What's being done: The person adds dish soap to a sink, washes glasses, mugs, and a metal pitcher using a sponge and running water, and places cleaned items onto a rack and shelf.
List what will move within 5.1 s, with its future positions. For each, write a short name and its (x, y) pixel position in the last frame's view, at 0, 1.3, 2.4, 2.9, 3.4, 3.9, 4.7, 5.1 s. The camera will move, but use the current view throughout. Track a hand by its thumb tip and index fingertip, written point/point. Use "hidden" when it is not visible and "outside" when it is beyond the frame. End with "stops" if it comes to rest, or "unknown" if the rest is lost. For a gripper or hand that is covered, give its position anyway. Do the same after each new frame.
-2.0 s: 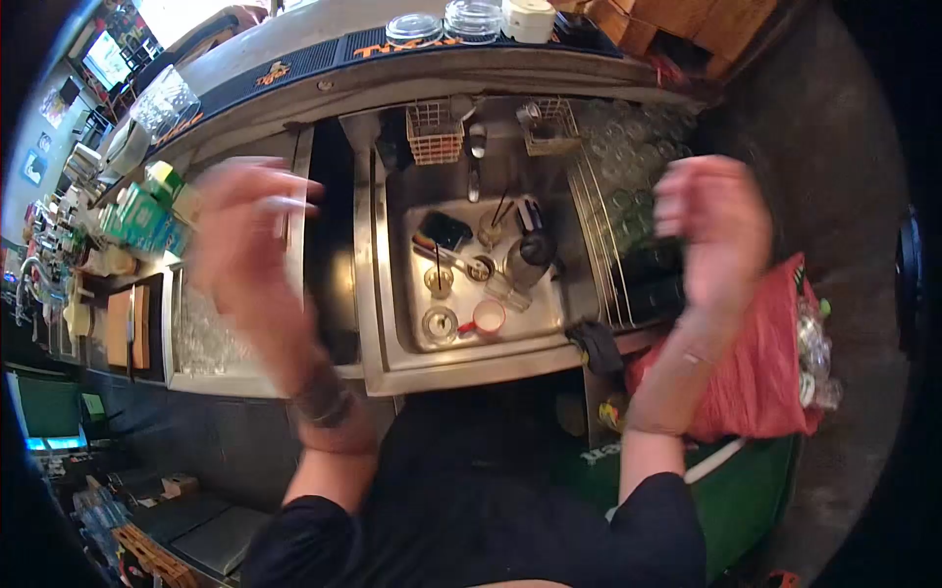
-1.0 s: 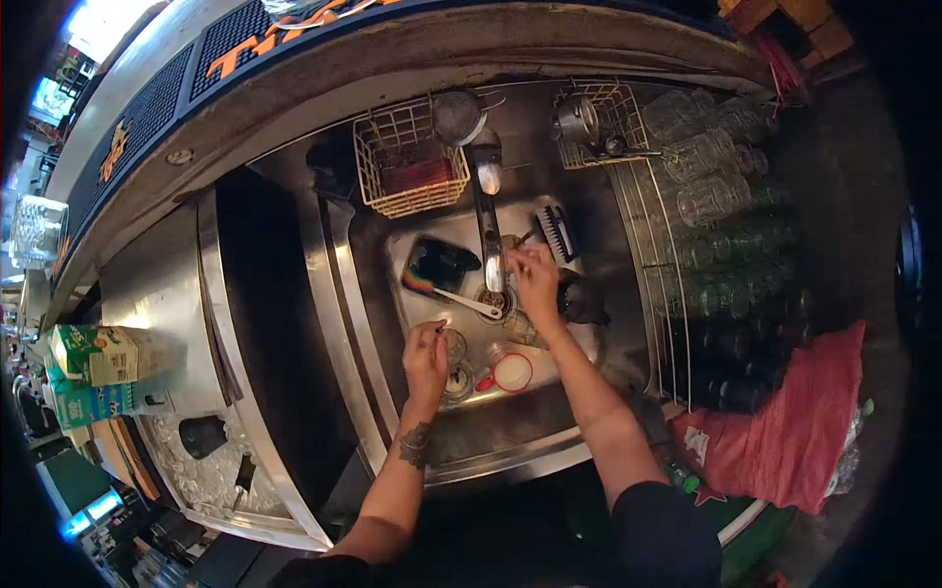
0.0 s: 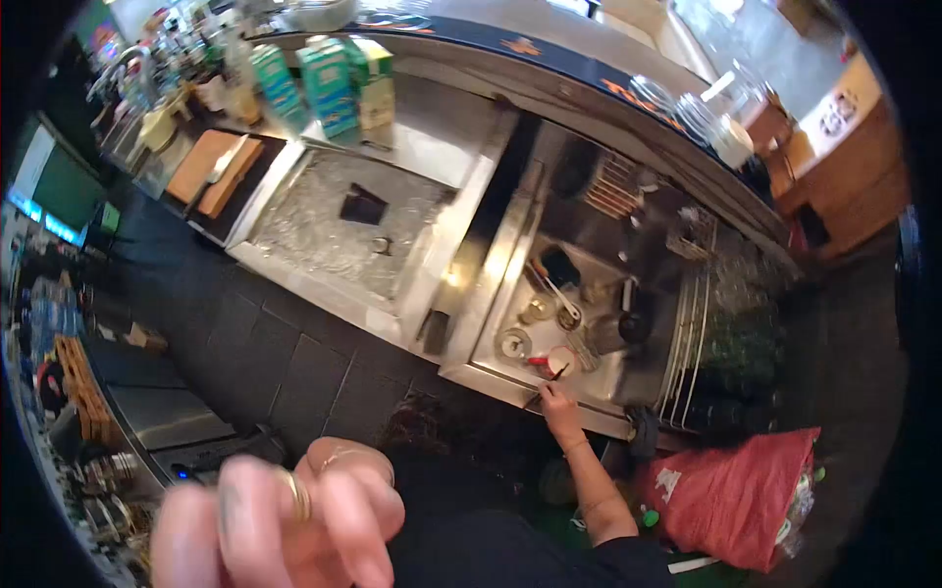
black straw: (546, 385) (170, 265) hidden hidden hidden hidden hidden hidden
left hand: outside (42, 281)/(49, 281) (869, 346)/(810, 467) (778, 155)/(812, 111) (574, 287)/(562, 275) (554, 316)/(543, 278) (533, 279)/(535, 286) (541, 275)/(546, 278)
right hand: (544, 398)/(542, 388) (174, 284)/(174, 274) (605, 387)/(609, 382) (621, 327)/(621, 322) (571, 281)/(567, 275) (558, 263)/(558, 254) (558, 261)/(564, 252) (546, 261)/(557, 246)

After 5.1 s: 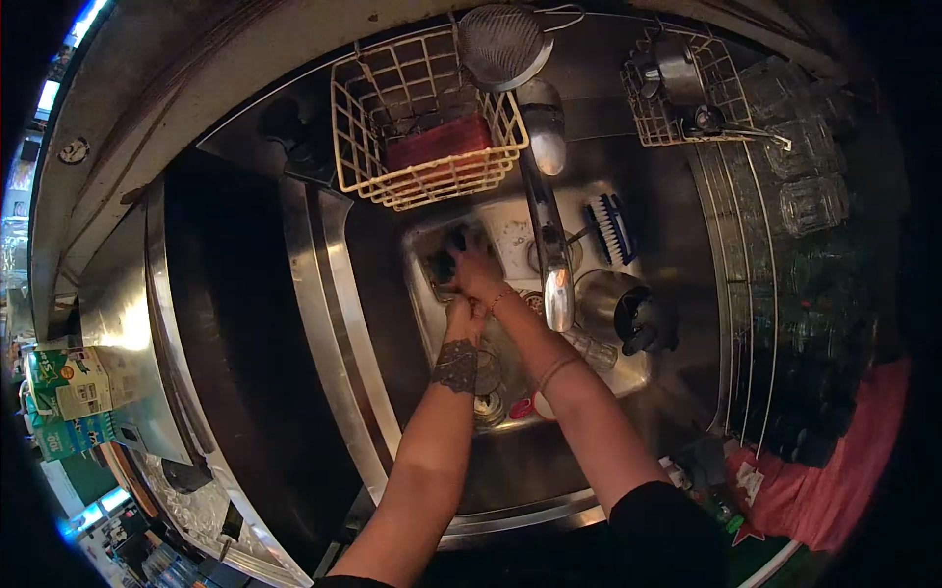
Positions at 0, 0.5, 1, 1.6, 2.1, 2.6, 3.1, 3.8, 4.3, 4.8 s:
yellow dish soap bottle: (708, 503) (708, 503) (708, 503) (709, 504) outside outside outside (547, 470) (537, 393) (525, 379)
green bottle cap: (734, 523) (734, 523) (734, 523) (727, 520) outside hidden hidden (367, 386) (328, 344) (336, 318)
left hand: (459, 279)/(470, 278) (441, 328)/(450, 327) (570, 448)/(570, 445) (596, 472)/(594, 470) unknown
right hand: (447, 274)/(448, 237) (512, 304)/(514, 302) (706, 501)/(706, 497) (708, 517)/(724, 516) outside unknown

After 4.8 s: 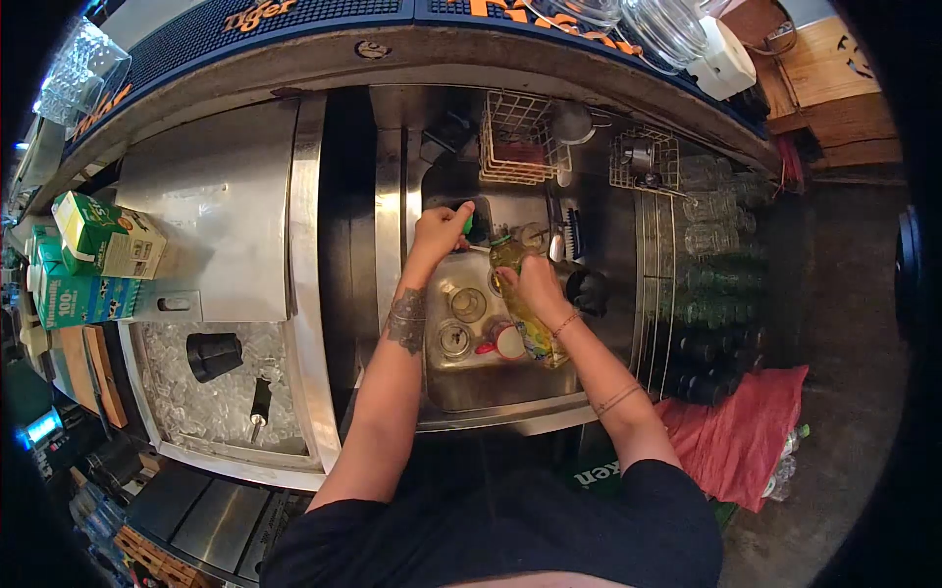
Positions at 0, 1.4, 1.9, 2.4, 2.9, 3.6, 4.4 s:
yellow dish soap bottle: (524, 295) (621, 417) (668, 488) (653, 485) (631, 455) (632, 461) (624, 450)
green bottle cap: (467, 222) (645, 376) (702, 467) (687, 477) hidden hidden hidden
left hand: (473, 203)/(462, 230) (639, 377)/(621, 348) (689, 464)/(699, 458) (673, 485)/(685, 474) (643, 457)/(649, 453) (648, 476)/(657, 472) (491, 337)/(482, 318)
right hand: (504, 273)/(526, 263) (610, 412)/(650, 383) (666, 479)/(694, 466) (652, 482)/(671, 474) (627, 460)/(649, 450) (631, 468)/(646, 461) (664, 424)/(663, 423)

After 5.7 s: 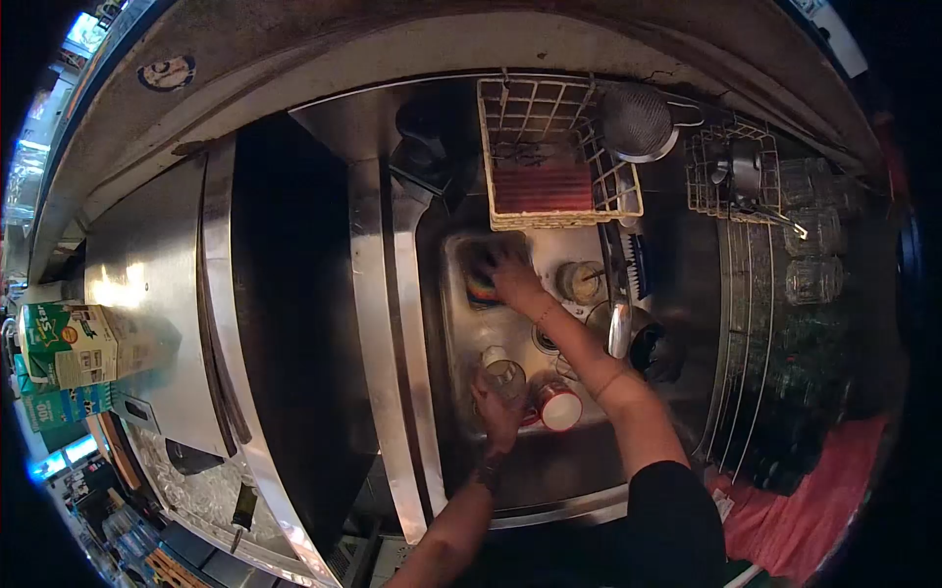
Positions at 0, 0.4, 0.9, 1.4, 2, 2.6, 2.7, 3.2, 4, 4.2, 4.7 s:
clear drinking glass: (502, 378) (500, 380) (540, 428) (548, 442) (544, 429) (573, 425) (571, 416) (553, 411) (491, 344) (490, 355) (499, 358)
ribbed clear glass: (592, 371) (592, 371) (592, 371) (592, 371) (592, 371) (592, 371) (592, 371) (592, 371) (590, 372) (584, 366) (552, 419)
dark green scouring sponge: (484, 266) (489, 270) (595, 402) (586, 404) (574, 423) (567, 430) (561, 401) (578, 390) (595, 378) (563, 391) (594, 394)
left hand: (522, 389)/(482, 363) (523, 391)/(482, 365) (534, 417)/(522, 386) (567, 403)/(576, 408) (566, 448)/(575, 395) (569, 441)/(598, 396) (570, 429)/(591, 385) (557, 419)/(571, 381) (515, 361)/(484, 327) (510, 364)/(472, 341) (552, 389)/(563, 394)
right hand: (491, 276)/(490, 249) (498, 273)/(491, 252) (606, 422)/(602, 384) (584, 417)/(602, 392) (576, 436)/(582, 425) (558, 425)/(550, 423) (551, 417)/(547, 414) (576, 371)/(578, 364) (567, 377)/(564, 375) (590, 393)/(583, 384) (597, 416)/(611, 385)

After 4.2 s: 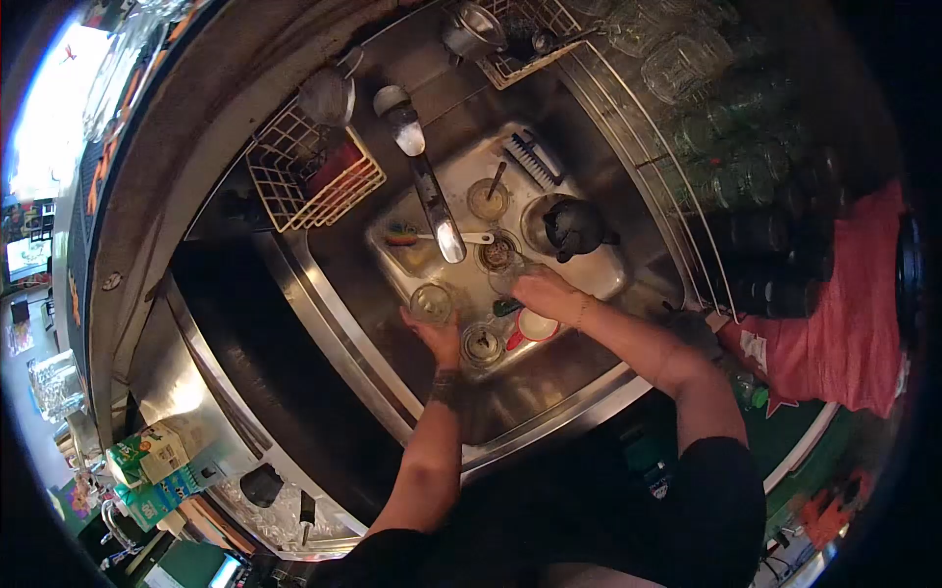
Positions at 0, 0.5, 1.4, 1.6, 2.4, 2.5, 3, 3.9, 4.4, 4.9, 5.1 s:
red patterned mug: (536, 323) (536, 323) (536, 323) (536, 323) (536, 323) (536, 323) (536, 323) (530, 320) (527, 355) (520, 340) (520, 339)
ribbed clear glass: (509, 275) (499, 337) (532, 358) (536, 361) (516, 346) (511, 345) (485, 303) (467, 286) stops
dark green scouring sponge: (506, 306) (506, 300) (522, 361) (532, 361) (559, 345) (556, 343) (514, 325) (581, 310) (545, 340) (542, 324) (532, 312)
left hand: (452, 305)/(407, 303) (480, 309)/(503, 309) (533, 384)/(530, 339) (534, 383)/(532, 340) (515, 356)/(507, 321) (516, 350)/(505, 317) (467, 312)/(464, 297) (537, 332)/(528, 330) (530, 359)/(525, 356) (538, 367)/(535, 360) (532, 366)/(533, 360)
right hand: (527, 296)/(518, 291) (511, 316)/(510, 284) (529, 390)/(515, 368) (533, 367)/(518, 363) (517, 314)/(531, 312) (524, 316)/(536, 319) (503, 300)/(508, 297) (577, 310)/(591, 288) (535, 353)/(527, 337) (520, 338)/(521, 329) (529, 328)/(534, 312)

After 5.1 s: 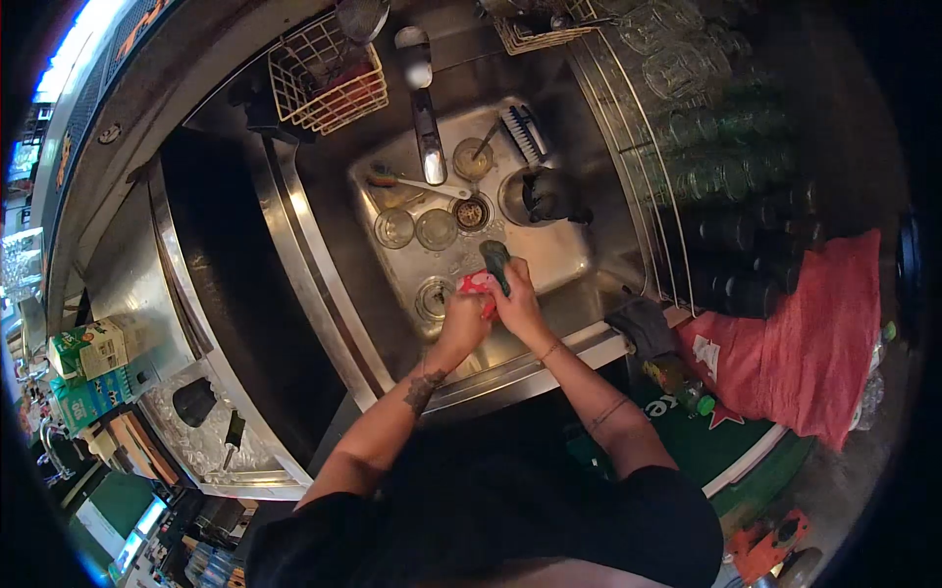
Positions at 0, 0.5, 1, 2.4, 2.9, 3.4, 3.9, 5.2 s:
red patterned mug: (478, 291) (505, 280) (529, 261) stops
dark green scouring sponge: (496, 263) (542, 313) (541, 289) (515, 237) (484, 277) hidden hidden (476, 327)
clear glass mug with handle: (473, 159) (473, 159) (473, 159) (480, 254) (475, 295) (435, 213) (442, 202) (451, 331)
left hand: (486, 317)/(488, 311) (497, 333)/(500, 326) (499, 207)/(488, 195) (472, 221)/(478, 236) (479, 311)/(450, 321) (434, 247)/(402, 268) (440, 231)/(409, 254) (463, 346)/(441, 344)
right hand: (490, 277)/(497, 263) (530, 268)/(523, 271) (533, 266)/(536, 264) (504, 262)/(516, 232) (489, 246)/(502, 254) (407, 84)/(409, 57) (414, 66)/(411, 61) (491, 358)/(483, 333)

